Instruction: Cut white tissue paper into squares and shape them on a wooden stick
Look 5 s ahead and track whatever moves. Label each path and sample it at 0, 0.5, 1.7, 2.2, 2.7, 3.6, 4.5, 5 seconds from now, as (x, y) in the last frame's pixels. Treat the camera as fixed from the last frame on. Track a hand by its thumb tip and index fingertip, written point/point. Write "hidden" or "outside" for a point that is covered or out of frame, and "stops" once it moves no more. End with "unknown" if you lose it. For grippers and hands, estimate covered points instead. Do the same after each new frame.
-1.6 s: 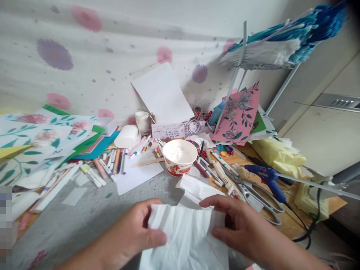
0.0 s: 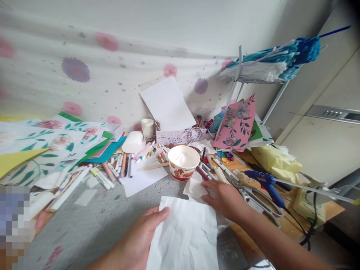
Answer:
white tissue sheet: (184, 234) (182, 231) (174, 199) (177, 198) (180, 198) (187, 225) (186, 227) (191, 227)
white tissue sheet: (198, 187) (230, 194) (180, 228) (179, 231) (182, 229) (191, 224) (189, 226) (193, 226)
left hand: (175, 206)/(181, 204) (169, 201)/(175, 198) (172, 208)/(181, 202) (168, 203)/(184, 203) (174, 204)/(182, 203) (171, 203)/(172, 195) (178, 208)/(177, 205) (180, 207)/(183, 202)
right hand: (202, 192)/(202, 185) (232, 173)/(231, 180) (204, 214)/(204, 221) (201, 218)/(201, 221) unknown

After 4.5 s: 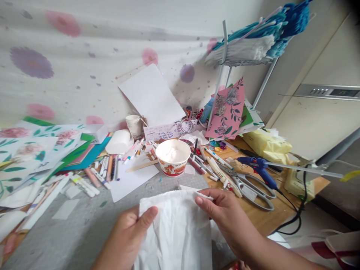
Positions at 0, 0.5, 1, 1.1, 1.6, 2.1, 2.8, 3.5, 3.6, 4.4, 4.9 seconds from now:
white tissue sheet: (175, 231) (181, 229) (184, 232) (185, 230) (192, 228) (192, 225) (183, 231) (177, 214) (176, 214) (155, 190) (162, 203)
white tissue sheet: (188, 188) (188, 188) (188, 188) (188, 188) (188, 188) (188, 188) (188, 188) hidden hidden (203, 217) (190, 248)
left hand: (167, 211)/(166, 207) (166, 210)/(172, 203) (159, 204)/(166, 214) (158, 205)/(165, 213) (171, 223)/(174, 218) (169, 216)/(174, 219) (168, 217)/(175, 206) (156, 203)/(163, 196) (155, 204)/(164, 196) (148, 188)/(148, 178) (170, 214)/(171, 218)
right hand: (193, 198)/(193, 206) (198, 195)/(200, 208) (199, 194)/(199, 204) (200, 194)/(200, 203) (206, 187)/(204, 193) (207, 187)/(207, 194) (204, 184)/(204, 196) (191, 197)/(196, 212) (190, 198)/(194, 212) (235, 221)/(219, 229) (196, 201)/(195, 206)

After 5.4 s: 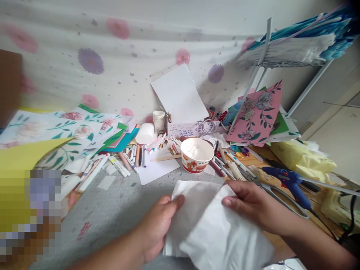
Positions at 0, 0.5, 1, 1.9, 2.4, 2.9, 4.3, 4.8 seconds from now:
white tissue sheet: (188, 199) (187, 186) (185, 183) (201, 216) (201, 209) (200, 207) (200, 213) (202, 207)
white tissue sheet: (225, 232) (206, 232) (205, 232) (205, 215) (207, 208) (205, 207) hidden hidden
left hand: (188, 195)/(187, 202) (186, 192)/(196, 199) (194, 208)/(194, 205) (186, 194)/(191, 189) (184, 188)/(183, 185) (183, 190)/(181, 184) (182, 186)/(186, 184) (190, 200)/(193, 192)
right hand: (220, 198)/(226, 208) (195, 202)/(195, 204) (192, 195)/(196, 199) (225, 194)/(222, 202) (229, 188)/(233, 178) (234, 179)/(237, 189) (218, 208)/(212, 208) (222, 207)/(214, 202)

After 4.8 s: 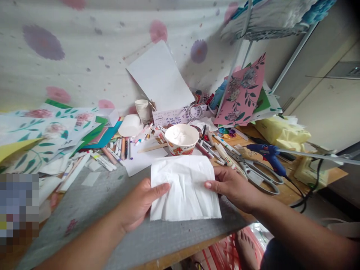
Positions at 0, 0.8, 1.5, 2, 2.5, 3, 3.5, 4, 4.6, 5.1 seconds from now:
white tissue sheet: (184, 189) (187, 191) (186, 196) (188, 193) (185, 195) (188, 196) (187, 196) (187, 196) (187, 204) (189, 205)
left hand: (173, 184)/(178, 177) (175, 190)/(180, 182) (169, 185)/(174, 176) (166, 182)/(167, 183) (169, 178)/(174, 175) (168, 177)/(174, 172) (168, 177)/(173, 176) (169, 179)/(175, 178) (173, 190)/(179, 194) (174, 192)/(180, 195)
right hand: (203, 187)/(197, 183) (206, 182)/(200, 190) (209, 184)/(197, 185) (208, 179)/(198, 188) (204, 171)/(202, 178) (202, 172)/(200, 159) (200, 168)/(199, 162) (202, 172)/(197, 165) (187, 182)/(182, 177) (188, 183)/(188, 183)

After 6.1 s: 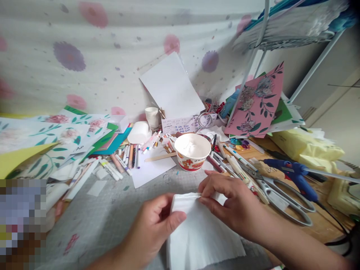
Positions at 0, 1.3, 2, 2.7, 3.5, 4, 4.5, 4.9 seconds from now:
white tissue sheet: (202, 234) (209, 225) (199, 204) (209, 227) (209, 239) (207, 236) (210, 235) (202, 232)
left hand: (187, 211)/(189, 208) (185, 207)/(190, 198) (183, 200)/(187, 193) (186, 206)/(192, 195) (182, 219)/(191, 227) (174, 214)/(191, 223) (185, 258)/(206, 260) outside/(204, 258)
right hand: (200, 198)/(207, 209) (218, 180)/(222, 192) (230, 210)/(206, 207) (231, 213)/(219, 206) (230, 225)/(235, 238) (223, 225)/(226, 231) (239, 222)/(231, 231) outside/(199, 228)

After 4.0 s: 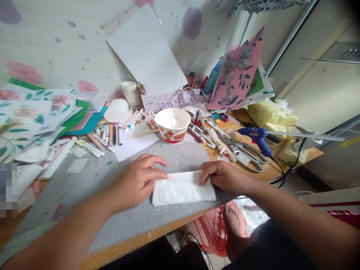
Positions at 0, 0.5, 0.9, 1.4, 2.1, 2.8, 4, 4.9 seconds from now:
white tissue sheet: (183, 188) (186, 188) (179, 187) (180, 187) (184, 187) (172, 189) (154, 148) (160, 152)
left hand: (154, 176)/(170, 182) (165, 205)/(182, 204) (171, 223)/(181, 203) (163, 244)/(182, 199) (177, 180)/(182, 174) (162, 150)/(154, 130) (152, 139)/(154, 134) (155, 145)/(154, 134)
right hand: (196, 180)/(200, 184) (210, 176)/(202, 183) (185, 232)/(176, 184) (203, 236)/(193, 179) (224, 187)/(212, 184) (227, 212)/(206, 204) (169, 150)/(178, 163) (244, 159)/(243, 151)

